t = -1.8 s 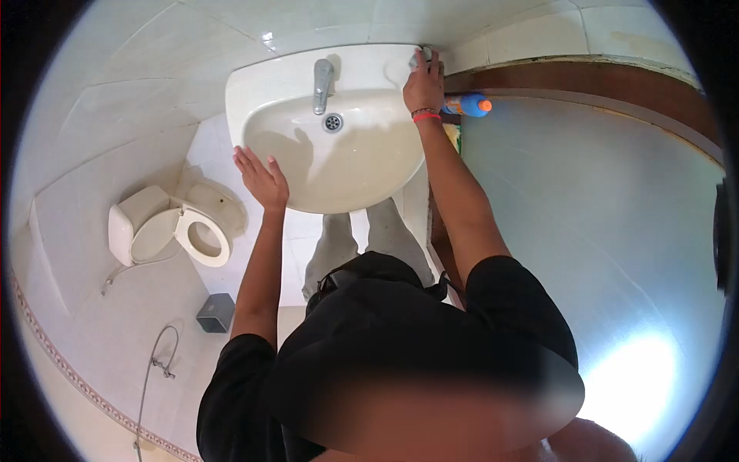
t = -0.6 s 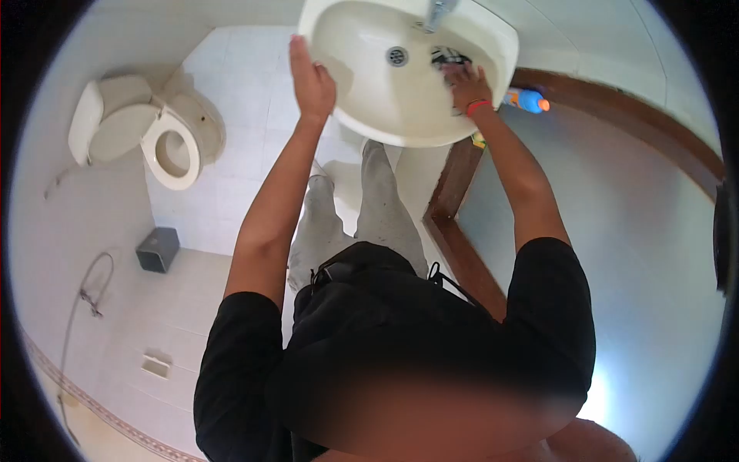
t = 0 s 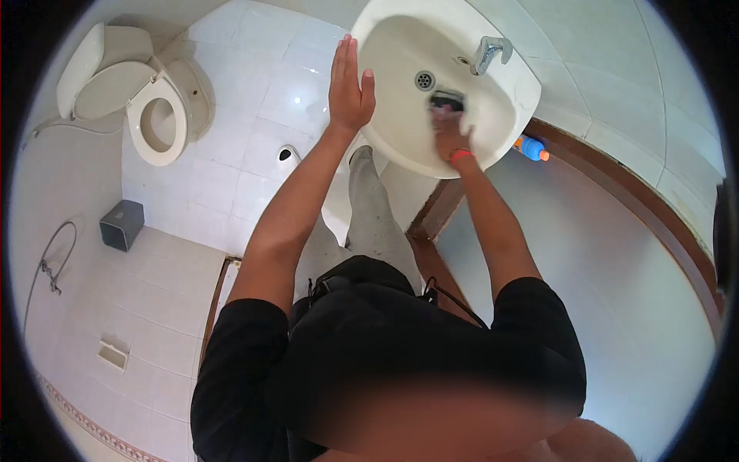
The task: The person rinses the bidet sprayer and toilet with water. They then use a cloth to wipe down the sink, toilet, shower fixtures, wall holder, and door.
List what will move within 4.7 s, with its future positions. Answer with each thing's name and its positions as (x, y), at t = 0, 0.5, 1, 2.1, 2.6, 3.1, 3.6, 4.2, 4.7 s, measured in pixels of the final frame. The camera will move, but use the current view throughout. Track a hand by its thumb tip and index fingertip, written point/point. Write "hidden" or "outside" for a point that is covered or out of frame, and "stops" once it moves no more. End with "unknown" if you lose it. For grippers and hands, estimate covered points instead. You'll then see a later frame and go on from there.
grey and black checked cloth: (446, 104) (371, 49) outside (353, 111) (331, 101) (476, 168) (404, 177) (506, 82) outside
left hand: (370, 71)/(355, 41) (372, 76)/(346, 39) (360, 73)/(335, 40) (382, 144)/(373, 145) (311, 140)/(309, 129) (350, 90)/(342, 79) (361, 90)/(346, 76) (362, 88)/(351, 79) (363, 75)/(346, 47)
right hand: (437, 133)/(436, 107) (360, 74)/(372, 44) outside (352, 151)/(363, 143) (334, 120)/(344, 116) (498, 167)/(499, 154) (435, 155)/(423, 143) (479, 80)/(494, 61) outside

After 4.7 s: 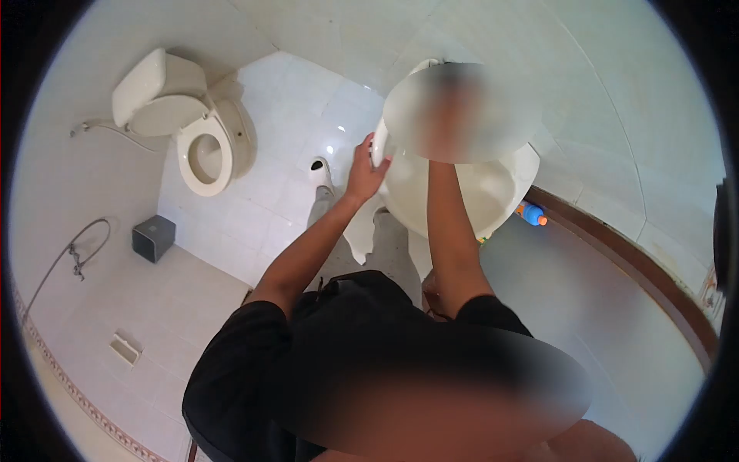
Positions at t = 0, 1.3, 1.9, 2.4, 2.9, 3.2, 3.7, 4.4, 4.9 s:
grey and black checked cloth: (448, 79) (371, 149) (412, 117) (433, 150) (399, 170) (482, 170) (475, 195) (453, 198) (408, 189)
left hand: (384, 157)/(372, 133) (346, 159)/(343, 164) (390, 120)/(391, 108) (393, 123)/(390, 112) (387, 122)/(383, 110) (389, 122)/(384, 110) (388, 122)/(387, 111) (377, 122)/(377, 122) (374, 124)/(373, 122)
right hand: (443, 88)/(455, 77) (394, 160)/(375, 145) (436, 106)/(429, 100) (431, 171)/(426, 162) (404, 198)/(397, 186) (482, 191)/(480, 173) (474, 219)/(469, 201) (457, 218)/(450, 202) (406, 212)/(401, 198)

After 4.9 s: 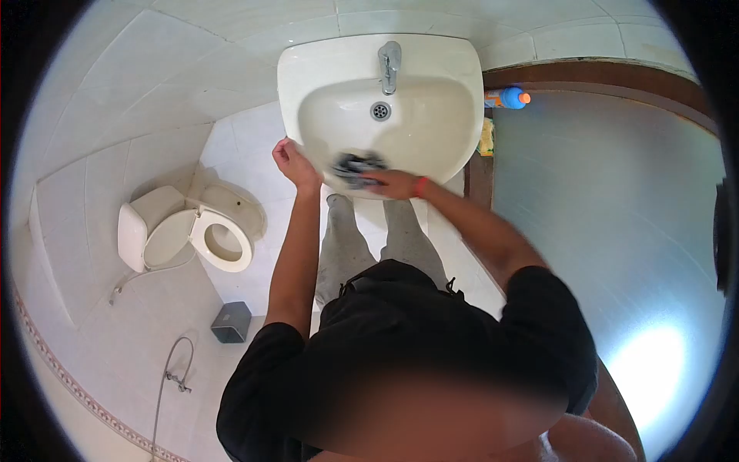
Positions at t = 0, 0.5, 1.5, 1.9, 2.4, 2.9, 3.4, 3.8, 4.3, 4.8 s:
grey and black checked cloth: (358, 169) (335, 148) (305, 134) (475, 56) (425, 56) (384, 70) (388, 86) (400, 59) (392, 77) (383, 67)
left hand: (287, 142)/(287, 140) (286, 143)/(288, 137) (288, 143)/(289, 135) (288, 140)/(288, 132) (292, 144)/(291, 138) (263, 189)/(274, 185) (301, 174)/(301, 166) (364, 43)/(361, 31) (393, 65)/(394, 56) (394, 68)/(388, 48)
right hand: (368, 191)/(361, 179) (338, 175)/(333, 165) (313, 160)/(308, 142) (494, 66)/(490, 61) (421, 80)/(420, 74) (387, 45)/(396, 47) (392, 80)/(405, 81) (407, 46)/(413, 37) (386, 83)/(398, 69) (382, 74)/(398, 64)

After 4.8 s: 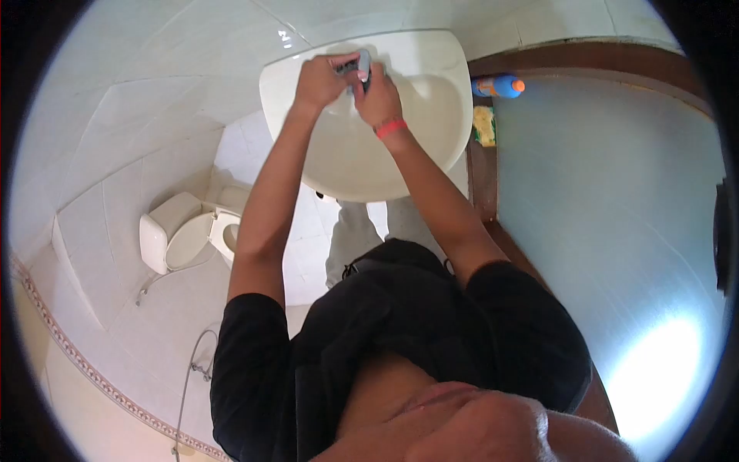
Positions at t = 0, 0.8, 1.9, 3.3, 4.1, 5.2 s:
grey and black checked cloth: (356, 76) (343, 65) (376, 99) (182, 238) (145, 264) (152, 274)
left hand: (364, 77)/(358, 56) (344, 115)/(341, 110) (379, 115)/(361, 74) (196, 295)/(190, 292) (163, 264)/(156, 271) (156, 278)/(155, 274)
right hand: (356, 82)/(371, 70) (335, 87)/(337, 85) (381, 102)/(375, 78) (172, 241)/(174, 232) (151, 269)/(147, 265) (158, 275)/(153, 277)

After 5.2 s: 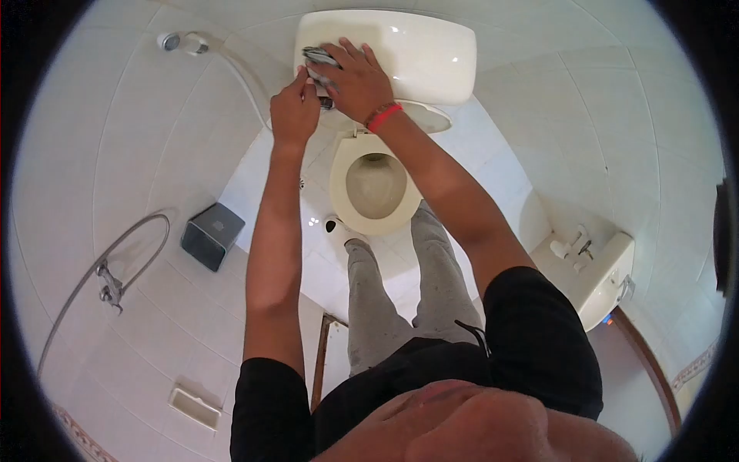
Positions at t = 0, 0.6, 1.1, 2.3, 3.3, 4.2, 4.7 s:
grey and black checked cloth: (323, 64) (478, 79) (442, 78) (274, 85) (321, 60) (315, 177) (375, 239)
left hand: (314, 78)/(312, 70) (460, 71)/(460, 44) (473, 70)/(469, 45) (255, 84)/(255, 76) (329, 65)/(328, 52) (308, 170)/(310, 172) (369, 217)/(369, 212)
right hand: (327, 83)/(313, 68) (477, 81)/(481, 72) (442, 77)/(441, 76) (337, 55)/(337, 37) (338, 51)/(339, 34) (352, 53)/(346, 34) (370, 227)/(367, 217)

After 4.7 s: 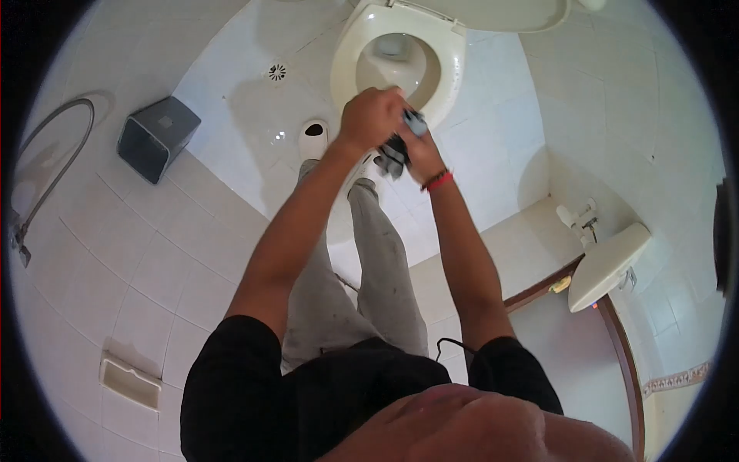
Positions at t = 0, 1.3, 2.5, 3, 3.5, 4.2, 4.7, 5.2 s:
grey and black checked cloth: (398, 141) (443, 48) (414, 120) (403, 130) (340, 81) (352, 107) (275, 174) (80, 242)
left hand: (397, 106)/(399, 98) (349, 100)/(333, 102) (352, 99)/(336, 102) (350, 98)/(335, 102) (329, 92)/(335, 101) (338, 105)/(332, 105) (262, 178)/(266, 150) (57, 263)/(55, 203)
right hand: (398, 119)/(390, 106) (430, 43)/(417, 32) (434, 133)/(422, 122) (420, 131)/(429, 121) (338, 95)/(323, 79) (372, 122)/(350, 106) (272, 147)/(275, 121) (30, 201)/(52, 149)

